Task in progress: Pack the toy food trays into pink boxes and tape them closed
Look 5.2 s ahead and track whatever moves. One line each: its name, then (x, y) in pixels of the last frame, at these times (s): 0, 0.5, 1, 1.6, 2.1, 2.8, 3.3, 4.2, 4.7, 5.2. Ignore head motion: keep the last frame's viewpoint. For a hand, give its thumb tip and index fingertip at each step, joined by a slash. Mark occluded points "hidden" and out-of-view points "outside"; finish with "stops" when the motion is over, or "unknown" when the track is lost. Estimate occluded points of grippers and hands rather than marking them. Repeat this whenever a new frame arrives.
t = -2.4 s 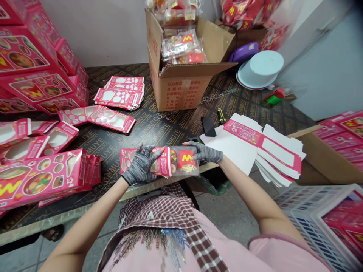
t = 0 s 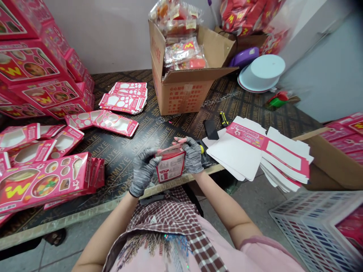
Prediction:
small pink window box: (171, 164) (172, 165) (175, 166) (183, 152) (183, 149) (186, 149) (187, 158) (167, 166) (152, 165) (167, 160)
left hand: (162, 157)/(159, 151) (162, 157)/(161, 156) (166, 167)/(165, 165) (171, 154)/(180, 144) (174, 153)/(182, 147) (174, 154)/(183, 148) (186, 162)/(187, 161) (155, 169)/(155, 158) (170, 175)/(171, 152) (158, 155)/(165, 138)
right hand: (180, 144)/(180, 143) (180, 148)/(179, 150) (181, 163)/(180, 158) (210, 156)/(211, 157) (211, 164)/(211, 165) (195, 151)/(182, 155) (195, 149)/(179, 164) (187, 157)/(190, 149) (209, 162)/(209, 161) (212, 161)/(213, 163)

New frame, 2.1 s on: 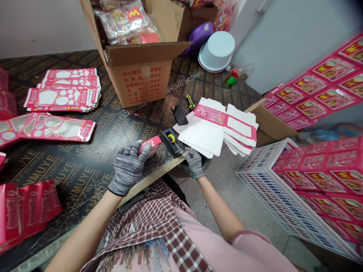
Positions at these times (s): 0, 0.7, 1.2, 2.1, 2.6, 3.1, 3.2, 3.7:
small pink window box: (149, 147) (151, 147) (156, 154) (139, 167) (123, 169) (132, 163) (142, 162) (143, 148)
left hand: (140, 153)/(148, 144) (138, 156)/(146, 147) (153, 161)/(155, 159) (121, 177)/(121, 162) (145, 174)/(142, 149) (115, 165)/(126, 138) (119, 158)/(123, 142) (135, 145)/(136, 140)
right hand: (183, 152)/(183, 153) (158, 148)/(147, 154) (162, 143)/(150, 162) (158, 152)/(159, 142) (180, 150)/(182, 149) (183, 149)/(185, 150) (183, 152)/(185, 154) (181, 154)/(184, 158)

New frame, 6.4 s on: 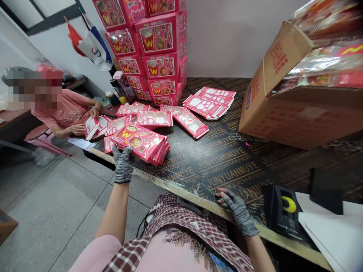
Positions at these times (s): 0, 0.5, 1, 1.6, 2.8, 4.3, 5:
clear toy food tray: (332, 57) (332, 57) (332, 57) (332, 57) outside (269, 224) (257, 211)
small pink window box: (191, 123) (191, 123) (191, 123) (205, 145) (215, 149) (208, 167) (212, 177)
right hand: (221, 192)/(218, 189) (222, 191)/(218, 188) (222, 188)/(219, 187) outside outside (268, 212)/(261, 182) (283, 228)/(265, 193)

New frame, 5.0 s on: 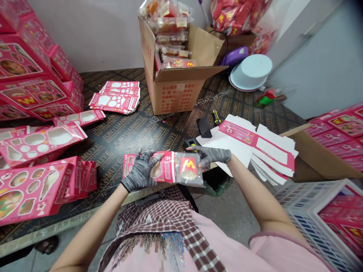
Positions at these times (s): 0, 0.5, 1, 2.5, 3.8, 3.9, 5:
small pink window box: (149, 167) (165, 163) (164, 159) (168, 162) (173, 155) (177, 156) (174, 149)
left hand: (162, 183)/(162, 156) (154, 153)/(158, 144) (154, 147)/(155, 143) (157, 158)/(157, 157) (166, 153)/(170, 147) (166, 155)/(173, 146) (153, 149)/(135, 129)
right hand: (195, 168)/(182, 153) (171, 146)/(170, 144) (171, 138)/(171, 138) (175, 146)/(174, 148) (205, 162)/(205, 166) unknown

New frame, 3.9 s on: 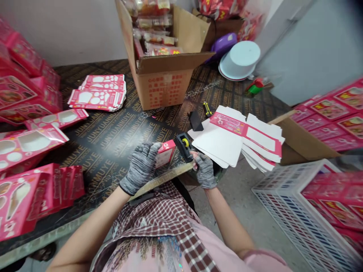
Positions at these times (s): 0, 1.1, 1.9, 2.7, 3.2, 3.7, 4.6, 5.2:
small pink window box: (164, 155) (160, 148) (163, 149) (164, 151) (165, 151) (155, 170) outside outside
stack of small pink boxes: (39, 196) (39, 196) (39, 196) (39, 196) (39, 196) (39, 196) (39, 196) outside
left hand: (153, 154)/(160, 144) (138, 150)/(116, 129) (155, 151)/(161, 147) (155, 152)/(162, 148) (158, 156)/(163, 148) (169, 187)/(167, 176) outside outside

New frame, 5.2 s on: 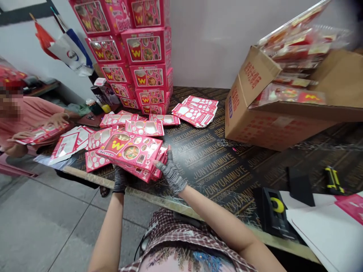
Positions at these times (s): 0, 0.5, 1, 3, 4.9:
small pink window box: (130, 149) (201, 122) (223, 114) stops
stack of small pink boxes: (135, 159) (198, 136) (211, 128) stops
large pink and white display carton: (335, 227) (335, 227) (335, 227) outside (249, 180)
right hand: (153, 162)/(166, 142) (224, 124)/(217, 123) (269, 144)/(273, 139) unknown

